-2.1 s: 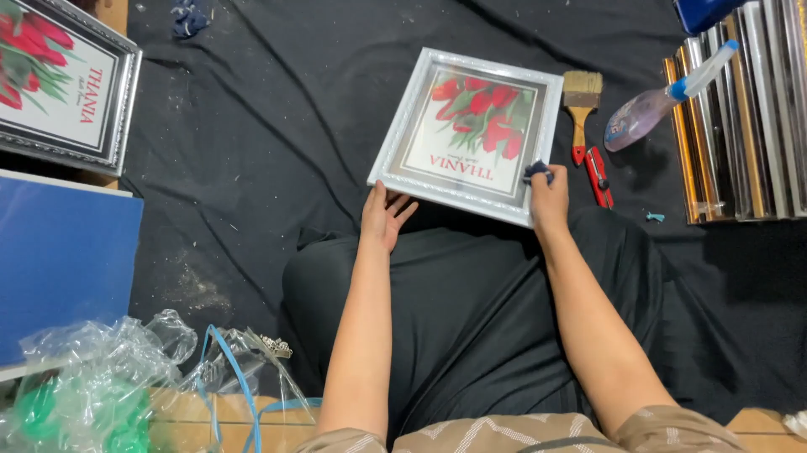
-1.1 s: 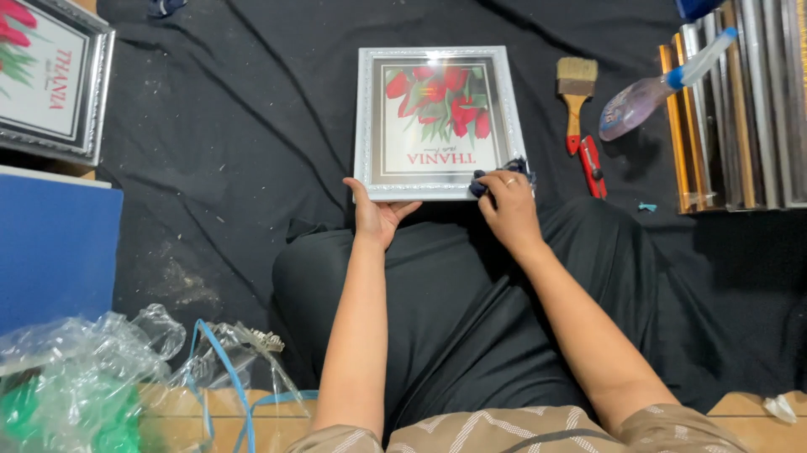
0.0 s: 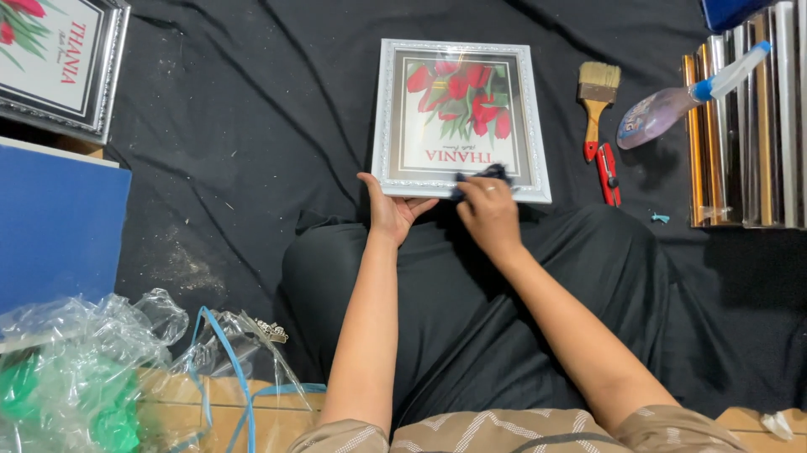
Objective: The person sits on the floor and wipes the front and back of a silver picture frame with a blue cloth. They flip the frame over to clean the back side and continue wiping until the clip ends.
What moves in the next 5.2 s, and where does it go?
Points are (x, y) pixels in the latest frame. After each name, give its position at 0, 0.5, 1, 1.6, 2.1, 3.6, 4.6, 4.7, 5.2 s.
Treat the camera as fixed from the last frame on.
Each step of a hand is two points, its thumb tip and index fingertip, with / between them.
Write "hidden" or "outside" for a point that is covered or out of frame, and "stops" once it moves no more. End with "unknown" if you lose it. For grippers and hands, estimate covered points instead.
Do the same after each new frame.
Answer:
silver picture frame with red tulip print: (459, 118) (458, 118) (457, 124) (456, 119) (461, 120) (466, 122) (496, 168) (483, 159) (430, 129)
dark blue wiping cloth: (483, 180) (449, 180) (424, 181) (387, 170) (390, 168) (423, 174) (496, 230) (508, 227) (521, 177)
left hand: (352, 169)/(409, 165) (353, 169)/(409, 165) (349, 171)/(402, 164) (364, 171)/(402, 173) (361, 172)/(399, 171) (372, 174)/(403, 168) (408, 168)/(420, 168) (405, 170)/(413, 166) (421, 176)/(414, 162)
right hand: (467, 198)/(460, 186) (439, 198)/(430, 185) (415, 202)/(406, 189) (380, 182)/(370, 179) (384, 177)/(373, 177) (408, 195)/(399, 180) (482, 266)/(476, 262) (492, 255)/(488, 254) (532, 178)/(520, 167)

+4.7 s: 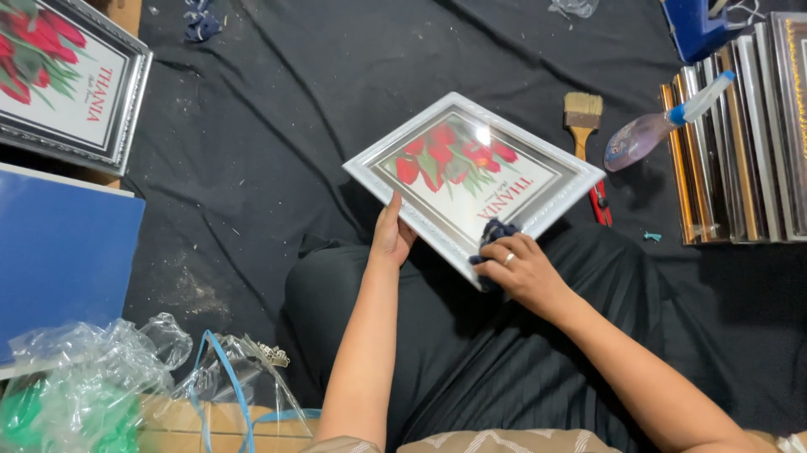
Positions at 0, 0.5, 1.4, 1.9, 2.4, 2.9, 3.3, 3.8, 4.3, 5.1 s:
silver picture frame with red tulip print: (472, 180) (423, 154) (434, 154) (435, 152) (435, 152) (432, 152) (435, 153) stops
dark blue wiping cloth: (496, 242) (510, 197) (508, 203) (509, 204) (473, 199) (443, 197) (390, 194) (356, 188) (342, 192) (463, 186)
left hand: (400, 192)/(408, 189) (415, 198)/(408, 185) (373, 186)/(413, 192) (367, 185)/(410, 191) (347, 195)/(403, 187) (348, 195)/(404, 185) (351, 203)/(405, 189) (353, 203)/(403, 188) (351, 192)/(398, 180) (359, 188)/(409, 182)
right hand: (482, 269)/(478, 268) (520, 198)/(508, 188) (522, 211)/(513, 198) (510, 214)/(505, 201) (472, 209)/(466, 197) (445, 208)/(437, 199) (394, 203)/(384, 195) (363, 196)/(355, 189) (353, 200)/(343, 193) (463, 196)/(461, 186)

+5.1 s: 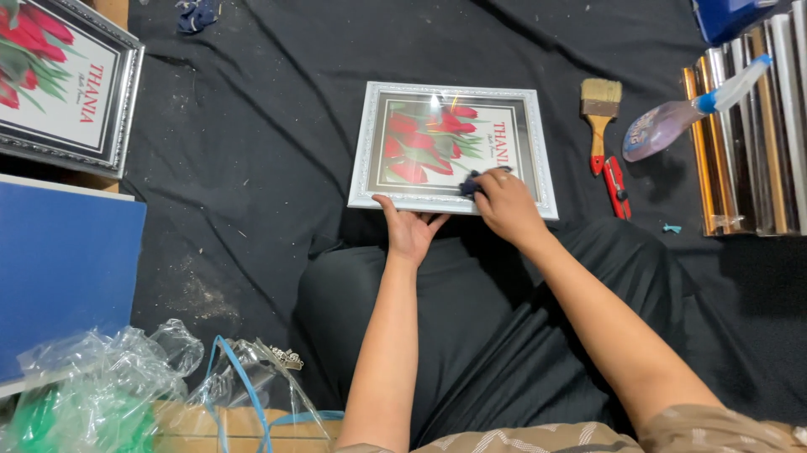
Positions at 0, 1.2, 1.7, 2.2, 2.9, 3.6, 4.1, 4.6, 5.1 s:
silver picture frame with red tulip print: (453, 147) (471, 163) (458, 166) (454, 162) (460, 159) (465, 163) (460, 155) stops
dark blue wiping cloth: (477, 182) (507, 195) (493, 175) (415, 163) (416, 141) (385, 102) (415, 198) (425, 88) (482, 96)
left hand: (369, 188)/(419, 179) (415, 191)/(416, 180) (396, 194)/(406, 179) (387, 183)/(407, 173) (388, 188)/(398, 180) (390, 198)/(398, 192) (394, 174)/(407, 169) (391, 181)/(401, 177) (393, 180)/(401, 179)
right hand: (476, 193)/(474, 182) (485, 249)/(491, 204) (500, 198)/(482, 173) (426, 186)/(404, 171) (427, 151)/(419, 140) (396, 119)/(385, 99) (432, 207)/(416, 193) (436, 97)/(425, 86) (482, 113)/(483, 97)

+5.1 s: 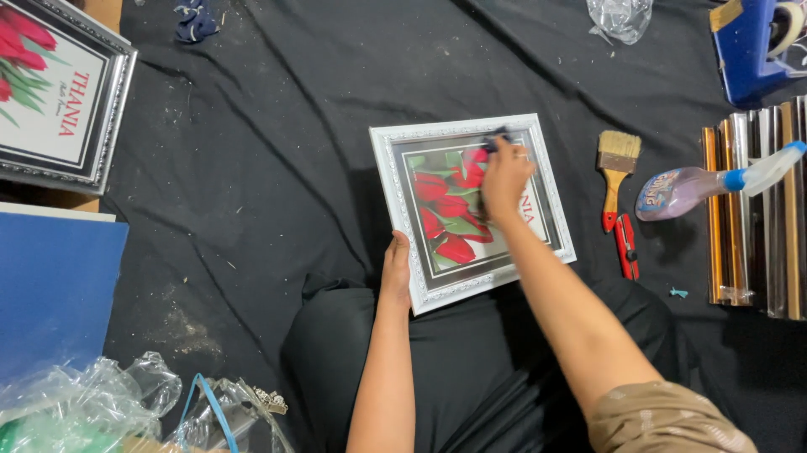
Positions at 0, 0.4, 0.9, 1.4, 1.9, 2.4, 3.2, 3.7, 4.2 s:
dark blue wiping cloth: (496, 141) (417, 183) (508, 177) (473, 206) (438, 243) (552, 226) (390, 145) (435, 239) (447, 221)
left hand: (398, 230)/(405, 222) (392, 236)/(396, 229) (393, 236)/(398, 227) (388, 239)/(394, 231) (386, 235)/(398, 227) (389, 237)/(393, 229) (395, 227)/(394, 217) stops
right hand: (494, 157)/(496, 142) (427, 201)/(412, 186) (506, 189)/(507, 175) (485, 219)/(475, 202) (447, 266)/(433, 245) (552, 238)/(559, 223) (409, 149)/(393, 140) (452, 237)/(436, 234) (468, 225)/(448, 218)

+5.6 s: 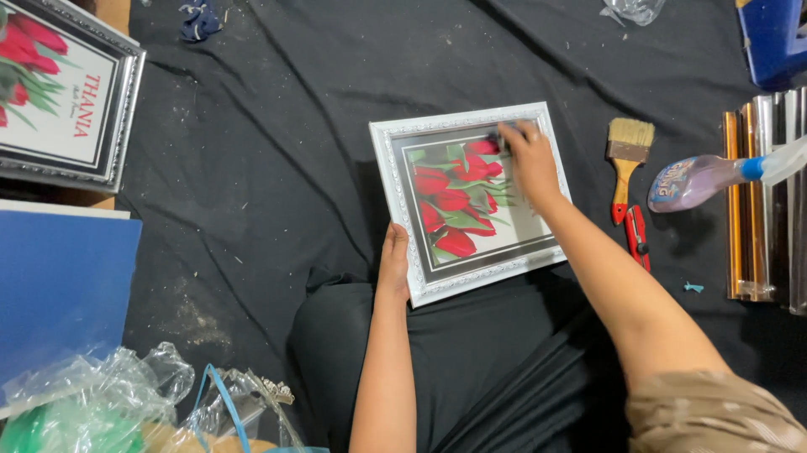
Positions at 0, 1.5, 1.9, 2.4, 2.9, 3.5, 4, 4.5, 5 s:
silver picture frame with red tulip print: (475, 200) (481, 211) (487, 219) (490, 199) (511, 189) (511, 197) (504, 203) stops
dark blue wiping cloth: (504, 138) (423, 251) (512, 217) (458, 234) (461, 226) (458, 231) (450, 227) (470, 240) (456, 214)
left hand: (394, 222)/(392, 217) (400, 232)/(397, 226) (411, 237)/(406, 222) (387, 202)/(408, 194) (402, 192)/(405, 202) (408, 212)/(397, 210) (464, 243)/(447, 237) (454, 245)/(433, 220) (462, 237)/(467, 221)
right hand: (514, 144)/(500, 127) (441, 267)/(420, 250) (521, 229)/(514, 207) (602, 207)/(607, 209) (607, 223)/(599, 205) (589, 226)/(588, 208) (577, 235)/(576, 218) stops

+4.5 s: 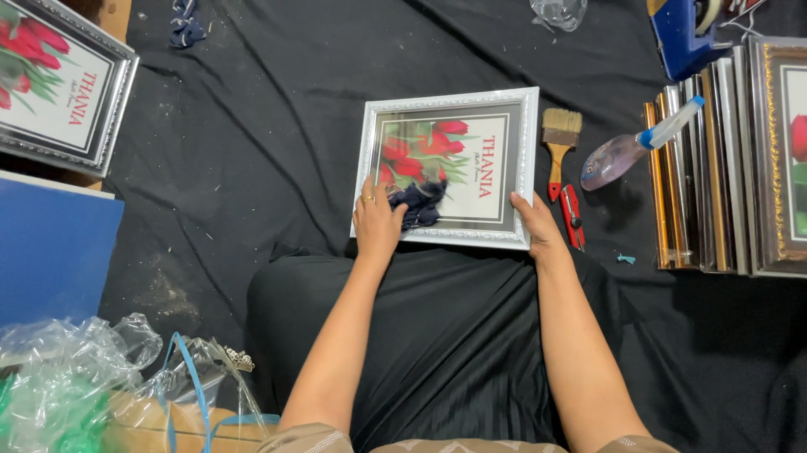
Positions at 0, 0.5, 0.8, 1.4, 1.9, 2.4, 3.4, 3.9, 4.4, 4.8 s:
dark blue wiping cloth: (417, 204) (409, 185) (472, 206) (480, 205) (365, 196) (501, 183) (451, 157) (463, 143) (362, 144) (484, 129)
left hand: (404, 209)/(383, 185) (415, 207)/(419, 191) (477, 239)/(476, 230) (486, 237)/(490, 212) (370, 218)/(376, 210) (516, 213)/(516, 201) (452, 175)/(455, 177) (476, 165)/(478, 161) (368, 161)/(371, 160) (502, 157)/(501, 145)
right hand: (508, 193)/(512, 182) (508, 192)/(512, 181) (508, 193)/(512, 184) (514, 185)/(512, 179) (529, 181)/(513, 183) (526, 184)/(514, 198) (522, 175)/(514, 181) (523, 172)/(513, 179) stops

